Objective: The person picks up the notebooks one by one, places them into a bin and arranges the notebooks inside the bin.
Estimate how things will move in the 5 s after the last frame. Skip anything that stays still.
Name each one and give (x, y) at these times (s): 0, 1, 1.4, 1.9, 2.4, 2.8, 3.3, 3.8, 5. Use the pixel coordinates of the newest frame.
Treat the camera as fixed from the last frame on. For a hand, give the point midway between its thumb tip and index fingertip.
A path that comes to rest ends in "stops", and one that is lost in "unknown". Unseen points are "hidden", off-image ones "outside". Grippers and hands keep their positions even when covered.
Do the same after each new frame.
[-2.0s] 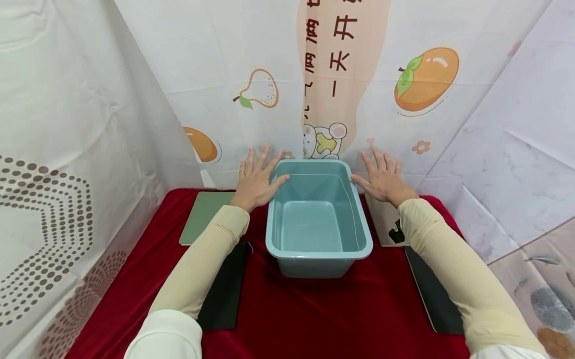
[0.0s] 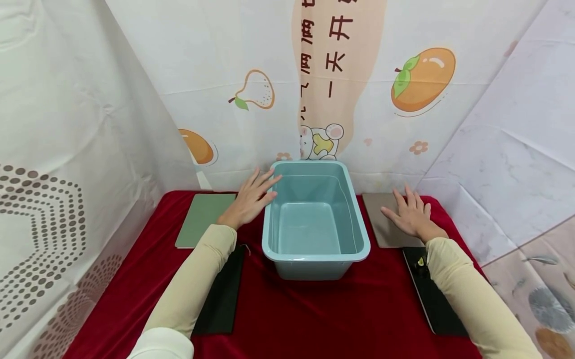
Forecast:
right hand: (388, 199) (397, 215) (400, 221) (404, 226) (406, 231) (407, 227) (406, 218) (409, 217) (414, 207)

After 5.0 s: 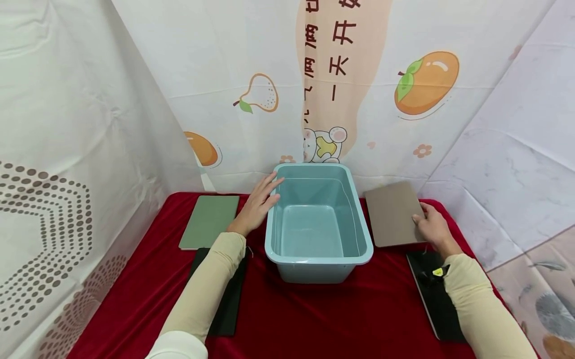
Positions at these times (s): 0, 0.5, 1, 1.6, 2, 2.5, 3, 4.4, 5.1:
taupe notebook: (394, 214) (399, 207) (401, 195) (400, 187) (394, 182) (379, 177) (370, 176) (335, 179) (323, 187)
right hand: (418, 210) (424, 202) (428, 191) (429, 181) (422, 175) (406, 168) (393, 167) (353, 168) (339, 173)

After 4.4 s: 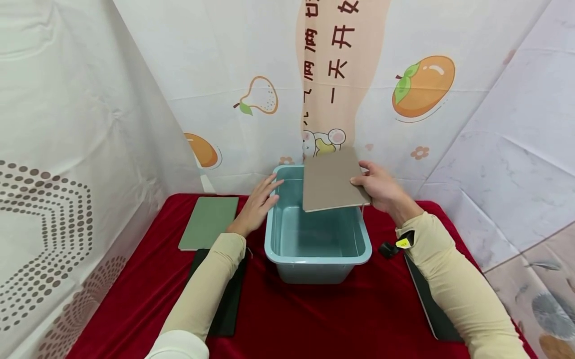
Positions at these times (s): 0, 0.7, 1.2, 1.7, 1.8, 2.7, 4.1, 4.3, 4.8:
taupe notebook: (334, 181) (322, 188) (316, 198) (311, 201) (311, 202) (304, 210) (307, 220) (307, 220) (311, 223)
right hand: (352, 169) (338, 174) (326, 185) (321, 185) (320, 186) (310, 197) (317, 202) stops

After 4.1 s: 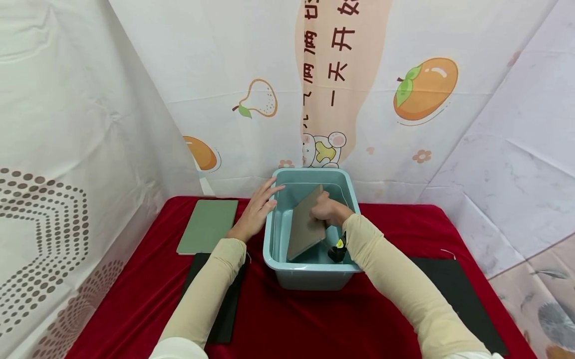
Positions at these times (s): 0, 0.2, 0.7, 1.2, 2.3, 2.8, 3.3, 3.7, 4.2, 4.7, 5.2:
taupe notebook: (306, 224) (306, 224) (310, 227) (313, 234) stops
right hand: (316, 206) (317, 208) (319, 204) (316, 207) (311, 197) (308, 184) (315, 179) (320, 176) (328, 171) (339, 175) (356, 183)

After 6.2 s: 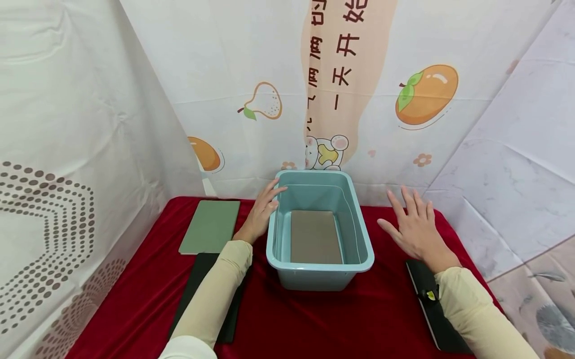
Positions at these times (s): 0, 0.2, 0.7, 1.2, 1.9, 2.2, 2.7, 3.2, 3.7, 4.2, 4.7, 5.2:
black notebook: (441, 307) (441, 307) (441, 307) (441, 307) (441, 307) (441, 307) (441, 307) (441, 307) (441, 307) (446, 300) (447, 300) (451, 298)
right hand: (385, 208) (388, 217) (402, 232) (415, 246) (431, 264) (434, 271) (440, 276) (453, 288) (459, 289) (461, 278) (466, 272) (469, 266)

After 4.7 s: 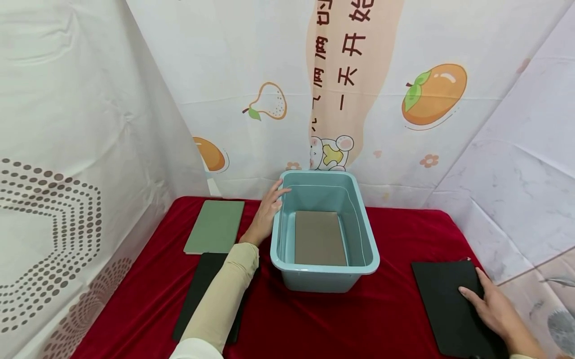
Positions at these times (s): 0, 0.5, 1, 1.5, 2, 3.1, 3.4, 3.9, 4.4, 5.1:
black notebook: (456, 306) (459, 303) (454, 290) (447, 268) (436, 252) (427, 223) (421, 217) (417, 204) (411, 195) (389, 187)
right hand: (474, 276) (477, 270) (471, 255) (463, 237) (455, 221) (450, 195) (445, 188) (440, 174) (431, 164) (408, 157)

